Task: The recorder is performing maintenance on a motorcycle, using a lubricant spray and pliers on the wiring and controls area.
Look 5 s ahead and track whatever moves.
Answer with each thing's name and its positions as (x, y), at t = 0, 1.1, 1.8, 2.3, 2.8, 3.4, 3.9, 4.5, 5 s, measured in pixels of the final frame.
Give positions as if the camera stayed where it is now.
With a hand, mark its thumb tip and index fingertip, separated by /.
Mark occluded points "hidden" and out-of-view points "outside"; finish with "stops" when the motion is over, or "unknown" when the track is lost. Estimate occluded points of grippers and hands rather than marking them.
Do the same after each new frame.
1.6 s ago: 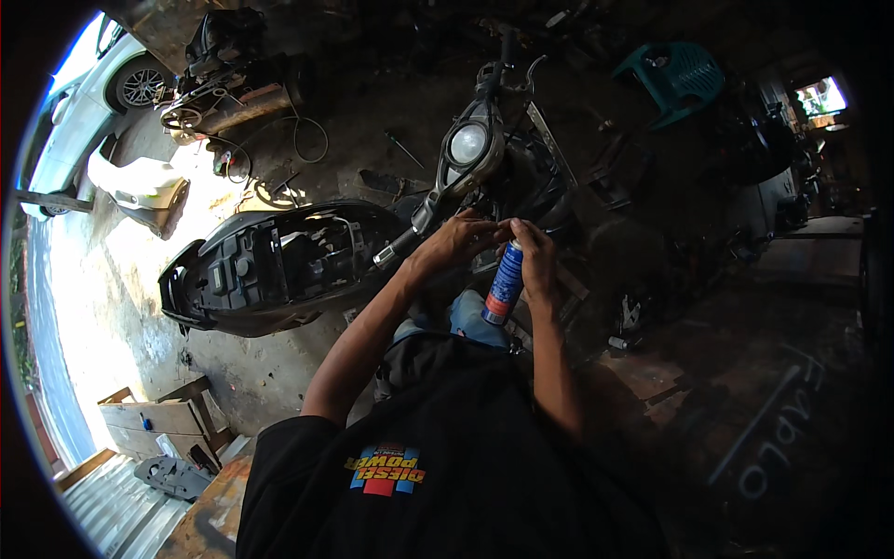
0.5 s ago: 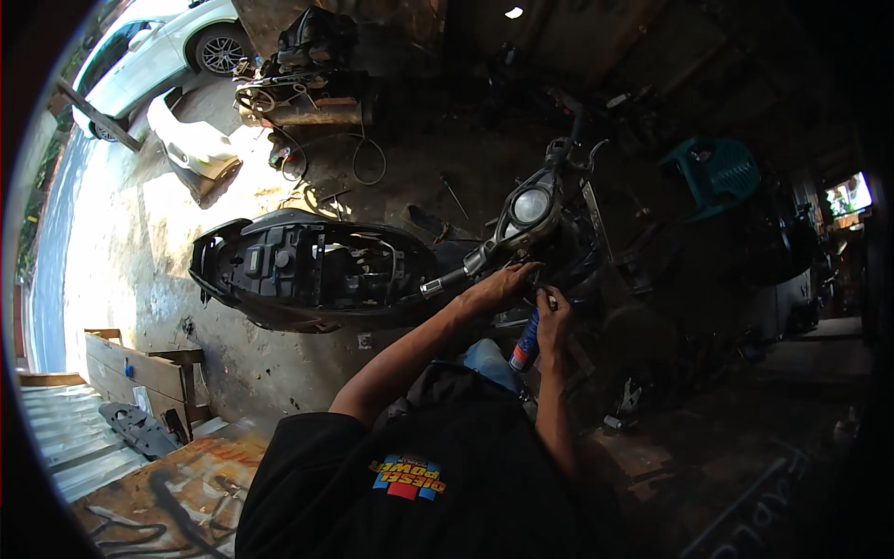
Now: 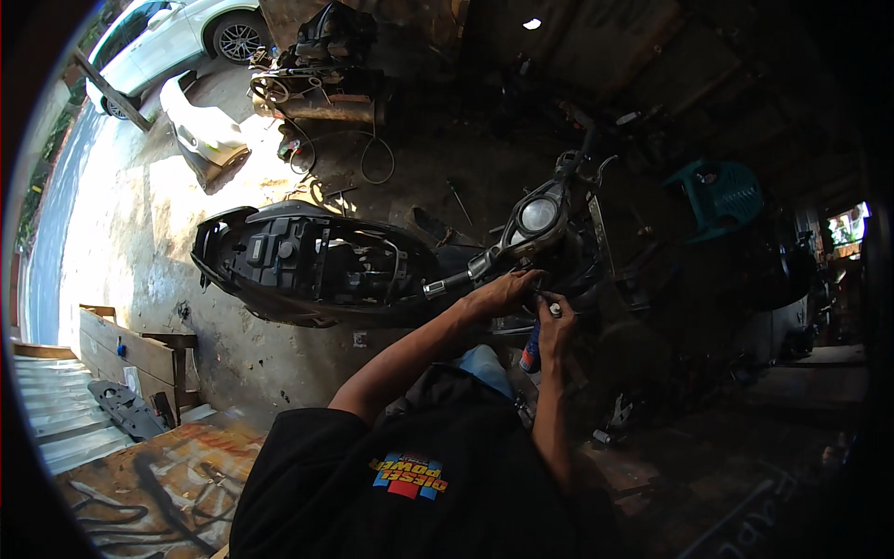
blue lubricant spray can: (534, 348) (526, 346) (532, 341) (531, 339) (536, 333) (522, 338) (523, 335) (515, 336) (523, 333)
right hand: (541, 298)/(541, 293) (554, 298)/(550, 294) stops

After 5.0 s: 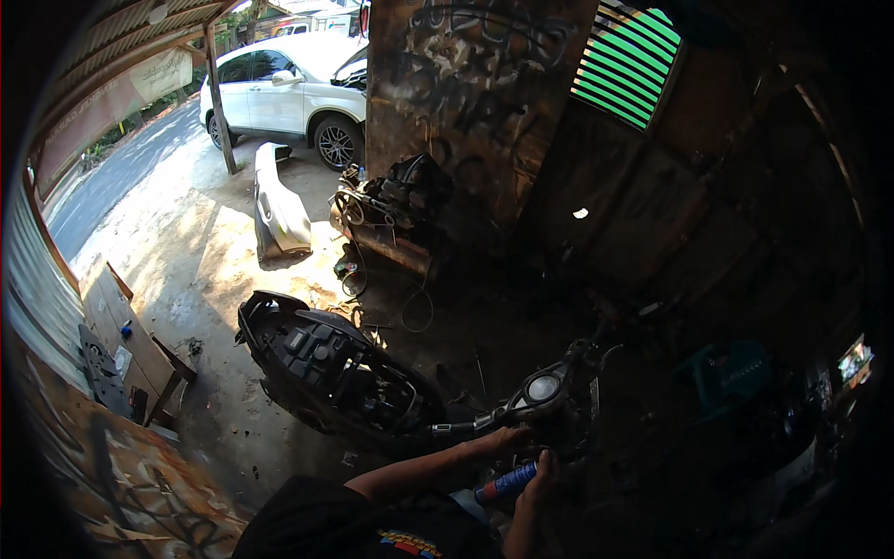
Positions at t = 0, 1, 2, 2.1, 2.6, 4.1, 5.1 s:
blue lubricant spray can: (507, 482) (504, 481) (496, 476) (493, 478) (489, 481) (528, 486) (534, 489)
left hand: (528, 451)/(536, 436) (532, 444)/(538, 428) (517, 445)/(526, 433) (512, 445)/(523, 432) (506, 445)/(523, 434) (510, 451)/(518, 437) (515, 451)/(521, 440)
right hand: (544, 454)/(538, 448) (541, 453)/(537, 448) (529, 447)/(522, 442) (528, 445)/(521, 441) (518, 446)/(515, 441) (530, 448)/(524, 443) (543, 446)/(528, 447)

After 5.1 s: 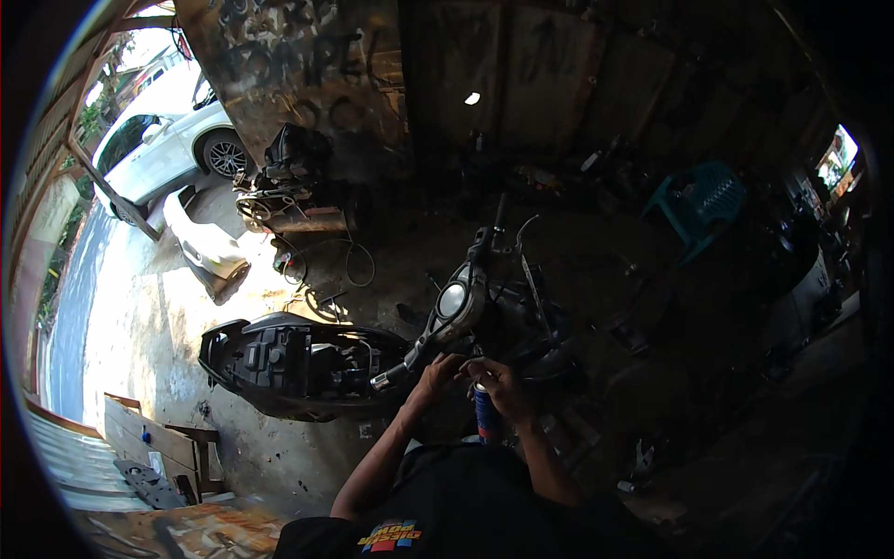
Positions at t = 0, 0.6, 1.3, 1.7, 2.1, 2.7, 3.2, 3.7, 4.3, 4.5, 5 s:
right hand: (474, 366)/(462, 370) (486, 352)/(470, 357) (489, 359)/(479, 362) (485, 356)/(474, 358) (483, 356)/(473, 363) (470, 363)/(464, 369) (467, 362)/(459, 368) (474, 360)/(464, 367) (486, 357)/(476, 362) stops

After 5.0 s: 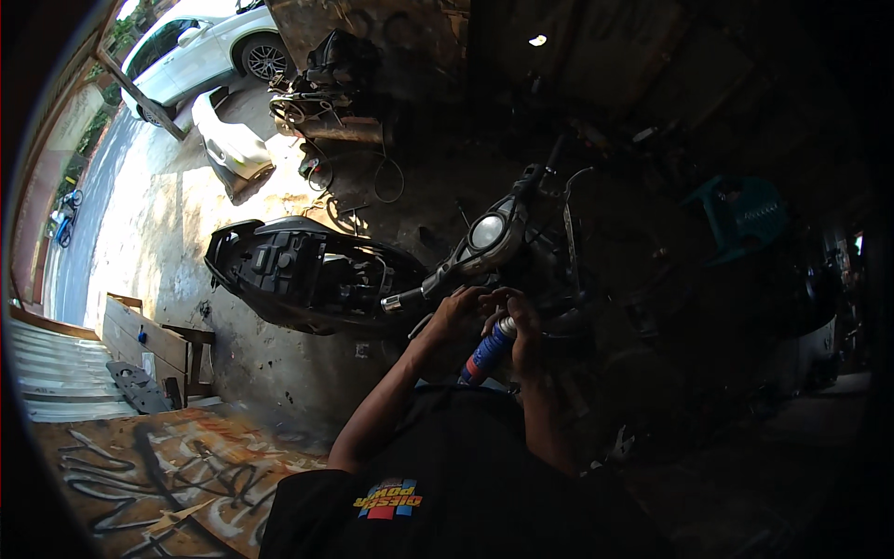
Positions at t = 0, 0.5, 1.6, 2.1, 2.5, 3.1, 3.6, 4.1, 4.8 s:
blue lubricant spray can: (487, 352) (500, 344) (501, 354) (520, 321) (511, 323) (523, 319) (515, 319) (524, 314) (522, 313)
right hand: (512, 299)/(496, 297) (531, 289)/(518, 296) (502, 305)/(494, 299) (507, 298)/(507, 291) (499, 304)/(499, 297) (504, 301)/(502, 294) (501, 304)/(499, 298) (506, 294)/(505, 288) (503, 293)/(500, 285)

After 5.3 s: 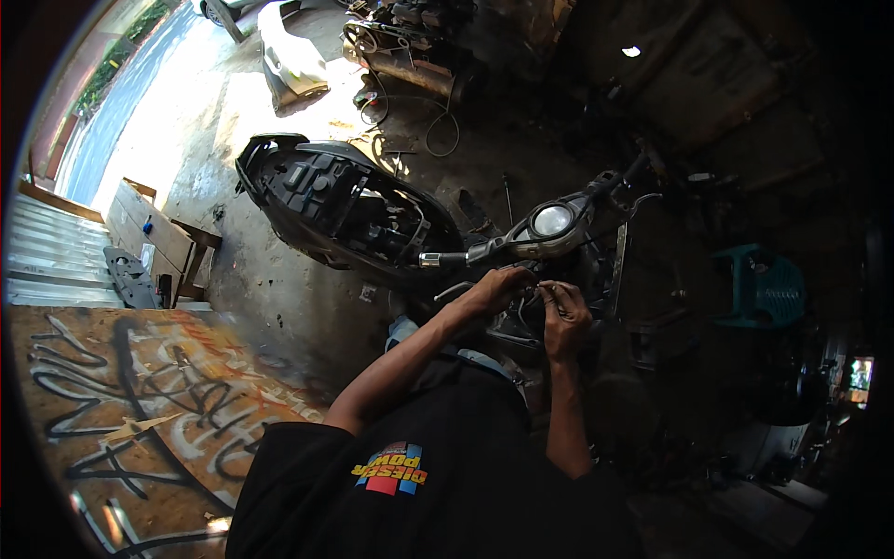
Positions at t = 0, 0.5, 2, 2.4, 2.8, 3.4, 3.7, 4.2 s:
blue lubricant spray can: (562, 316) (550, 313) (523, 355) (523, 352) (536, 315) (530, 306) (530, 308) (544, 322)
thin black control cable with metal end: (541, 285) (534, 285) (529, 286) (527, 277) (525, 266) (532, 264) (534, 266) (551, 281)
left hand: (525, 295)/(533, 280) (522, 295)/(530, 281) (527, 287)/(531, 281) (527, 272)/(529, 276) (521, 251)/(525, 268) (530, 259)/(537, 261) (534, 263)/(538, 264) (552, 278)/(550, 275)
right hand: (547, 290)/(547, 283) (540, 292)/(540, 285) (519, 332)/(544, 310) (512, 338)/(544, 306) (519, 313)/(549, 283) (517, 305)/(536, 277) (517, 307)/(537, 280) (534, 320)/(554, 295)

